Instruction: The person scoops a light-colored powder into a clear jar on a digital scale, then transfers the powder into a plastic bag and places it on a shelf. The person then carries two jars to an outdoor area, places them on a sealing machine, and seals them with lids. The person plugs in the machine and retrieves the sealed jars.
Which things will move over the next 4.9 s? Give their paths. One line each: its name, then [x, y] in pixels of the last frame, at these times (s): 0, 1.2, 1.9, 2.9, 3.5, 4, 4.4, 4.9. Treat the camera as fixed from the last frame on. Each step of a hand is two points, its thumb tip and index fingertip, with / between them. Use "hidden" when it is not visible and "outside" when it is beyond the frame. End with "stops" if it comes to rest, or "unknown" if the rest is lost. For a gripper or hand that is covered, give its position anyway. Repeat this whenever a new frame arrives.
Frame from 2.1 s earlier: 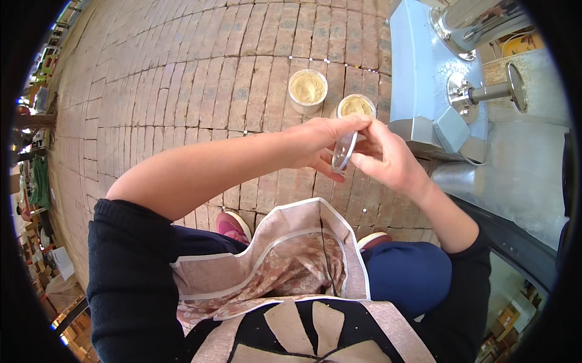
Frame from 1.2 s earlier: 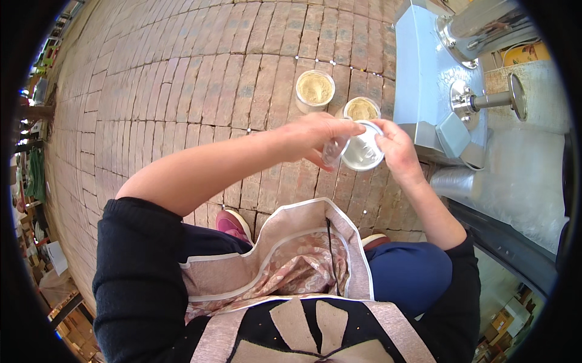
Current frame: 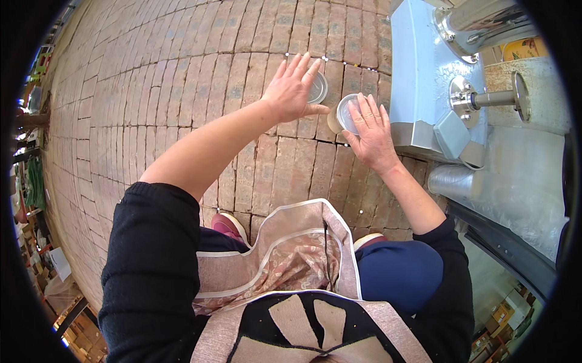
left hand: [327, 106]/[317, 55] [194, 350]/[203, 326] outside unknown
right hand: [347, 132]/[355, 103] [343, 342]/[323, 310] unknown

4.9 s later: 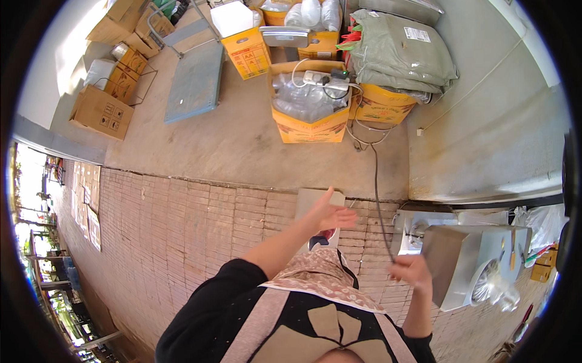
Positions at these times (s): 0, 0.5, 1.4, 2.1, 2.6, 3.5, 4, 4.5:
black power cord with plug: [378, 209] [371, 195] [418, 156] [344, 161] [329, 166] [366, 171] [364, 142] [349, 140]
left hand: [331, 189]/[345, 212] [380, 170]/[381, 179] [368, 109]/[367, 136] [306, 99]/[315, 109] [290, 100]/[299, 105] [353, 171]/[349, 168] [362, 92]/[372, 99] [356, 100]/[363, 100]
right hand: [388, 267]/[393, 274] [395, 249]/[387, 263] [411, 125]/[401, 130] [396, 189]/[384, 187] [402, 182]/[403, 184] [375, 124]/[377, 124] [378, 122]/[379, 110] [367, 113]/[367, 116]

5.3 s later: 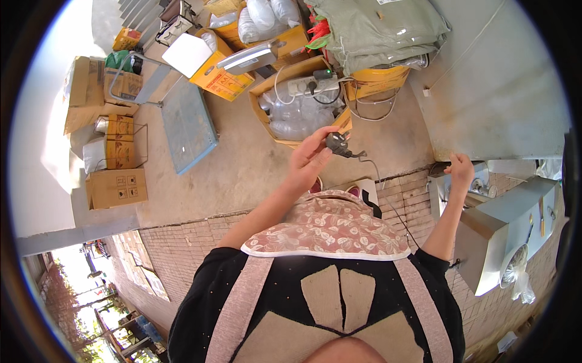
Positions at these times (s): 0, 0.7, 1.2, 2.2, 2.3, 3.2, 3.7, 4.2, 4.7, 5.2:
black power cord with plug: [341, 146] [348, 156] [360, 159] [357, 129] [353, 128] [369, 104] [369, 102] [386, 119] [365, 98] [362, 96]
left hand: [330, 150]/[337, 128] [339, 160]/[336, 148] [334, 158]/[336, 159] [267, 120]/[272, 121] [261, 121]/[265, 122] [307, 95]/[308, 82] [311, 100]/[307, 83] [308, 97]/[306, 80] [309, 103]/[308, 85] [310, 103]/[306, 87]
right hand: [450, 158]/[451, 156] [361, 175]/[372, 144] [351, 168]/[355, 147] [323, 99]/[315, 108] [318, 96]/[310, 105] [336, 91]/[343, 97] [333, 89]/[341, 94] [346, 100]/[351, 104] [332, 88]/[340, 91] [329, 87]/[338, 87]

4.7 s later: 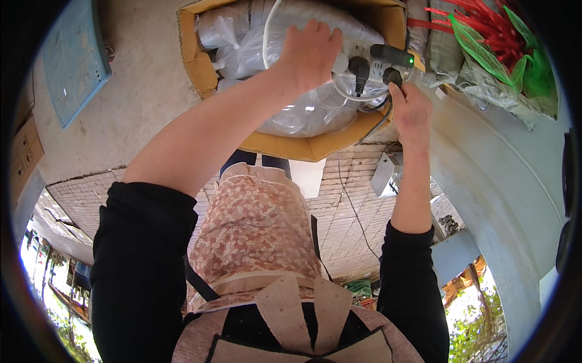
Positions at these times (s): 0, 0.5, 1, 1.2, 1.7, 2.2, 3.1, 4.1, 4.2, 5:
black power cord with plug: [392, 79] [393, 75] [404, 77] [407, 78] [412, 81] [408, 81] [338, 131] stops
left hand: [322, 71]/[338, 33] [324, 71]/[331, 35] [328, 75]/[333, 39] [329, 74]/[334, 40] [330, 73]/[334, 40] [331, 73]/[335, 39] [329, 73]/[334, 41] [225, 132]/[210, 86] [177, 170]/[165, 146] [280, 268]/[276, 255]
right hand: [392, 85]/[399, 97] [387, 79]/[402, 89] [390, 79]/[402, 91] [392, 79]/[403, 90] [393, 84]/[406, 94] [386, 79]/[400, 89] [405, 87]/[407, 102] [334, 196]/[330, 207] [295, 240]/[296, 251] [289, 283]/[285, 282]

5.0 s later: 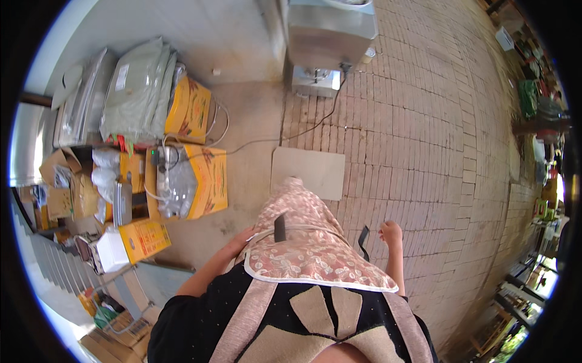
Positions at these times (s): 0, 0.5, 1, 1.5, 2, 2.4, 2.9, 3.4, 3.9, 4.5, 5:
clear jar of beige powder: [368, 55] [368, 55] [368, 55] [368, 55] [368, 55] [368, 55] [368, 55] [368, 55] [368, 55] [357, 37] [362, 36]
silver pull-tab lid: [371, 53] [371, 53] [371, 53] [371, 53] [371, 53] [371, 53] [371, 53] [371, 53] [371, 53] [355, 33] [362, 33]
left hand: [255, 230]/[261, 227] [303, 169]/[299, 172] [365, 121]/[364, 129] [375, 130]/[376, 133] [401, 40]/[402, 45] [448, 82]/[450, 82] [420, 29]/[419, 32] [412, 18]/[412, 23] [371, 47]/[369, 50] [360, 49]/[347, 42] [366, 46]/[355, 44]
right hand: [382, 224]/[380, 228] [412, 204]/[409, 206] [435, 199]/[435, 203] [468, 89]/[467, 93] [467, 57]/[468, 59] outside outside outside [355, 48]/[357, 56] [357, 29]/[360, 36] [358, 29]/[361, 31]

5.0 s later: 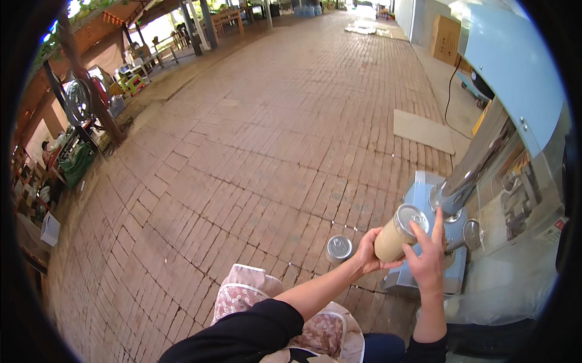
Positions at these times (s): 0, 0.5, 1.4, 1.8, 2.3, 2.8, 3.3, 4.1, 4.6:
clear jar of beige powder: [398, 234] [393, 253] [477, 231] [471, 230] stops
clear jar of beige powder: [338, 250] [338, 250] [338, 250] [335, 247] [339, 247] [338, 246] [370, 261] [395, 275] [396, 273]
silver pull-tab lid: [412, 221] [411, 244] [490, 225] [484, 221] [480, 224] stops
silver pull-tab lid: [339, 247] [339, 247] [339, 247] [338, 245] [342, 244] [341, 244] [374, 257] [403, 270] [400, 267]
left hand: [382, 227]/[401, 231] [375, 253]/[386, 244] [333, 225]/[319, 219] [340, 242]/[324, 231] [349, 251]/[335, 226] [335, 256]/[336, 233] [366, 270]/[371, 236] [393, 261]/[390, 261] [392, 269]/[395, 266]
right hand: [409, 249]/[416, 225] [389, 263]/[422, 247] [482, 230]/[506, 226] [478, 225]/[502, 218] [451, 281]/[459, 275] [424, 286]/[426, 286] [362, 281]/[382, 253] [384, 286]/[412, 271] [378, 282]/[405, 270]

